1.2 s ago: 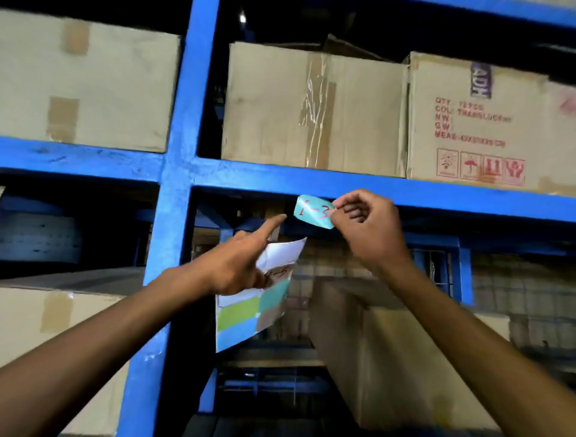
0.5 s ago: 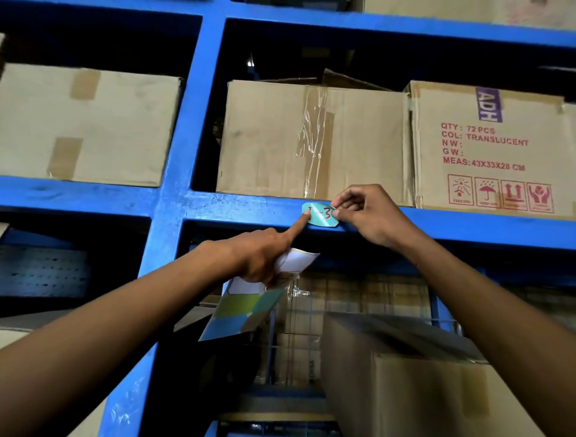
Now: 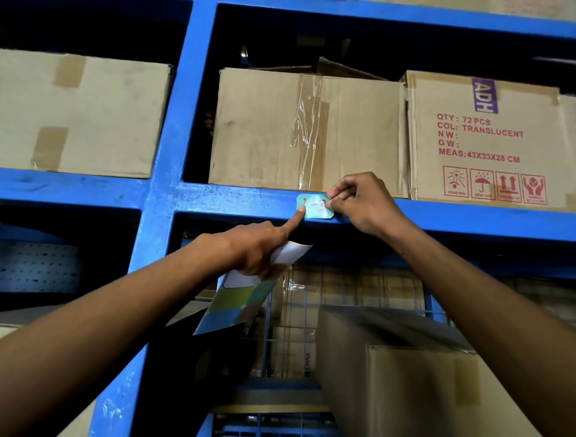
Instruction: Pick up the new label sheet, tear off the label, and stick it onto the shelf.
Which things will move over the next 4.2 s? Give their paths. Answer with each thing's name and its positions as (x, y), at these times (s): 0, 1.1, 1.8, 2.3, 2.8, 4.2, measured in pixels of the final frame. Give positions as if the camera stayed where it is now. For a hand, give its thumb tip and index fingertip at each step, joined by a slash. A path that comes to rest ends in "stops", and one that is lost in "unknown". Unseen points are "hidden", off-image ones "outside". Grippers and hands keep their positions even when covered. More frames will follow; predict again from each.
multicolored label sheet: (250, 287) (243, 288) (282, 319) (304, 368) outside outside
beige label marked I-5: hidden hidden (297, 284) (318, 327) outside outside
left hand: (266, 265)/(304, 200) (261, 270)/(300, 204) (286, 297)/(300, 254) (306, 351)/(312, 304) outside outside
right hand: (327, 203)/(327, 200) (354, 231)/(337, 188) (333, 263)/(322, 243) (336, 321)/(336, 316) outside outside

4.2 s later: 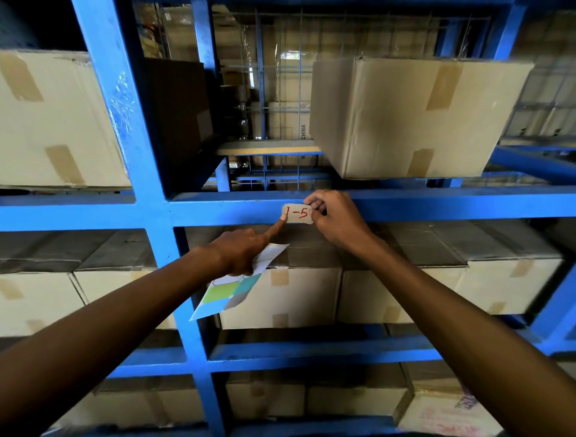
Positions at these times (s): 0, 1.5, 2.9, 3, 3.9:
left hand: (250, 268)/(286, 213) (255, 259)/(291, 208) (254, 267)/(262, 204) (242, 269)/(256, 204) unknown
right hand: (310, 212)/(306, 201) (318, 205)/(325, 199) (288, 263)/(287, 238) (274, 280)/(268, 262) unknown

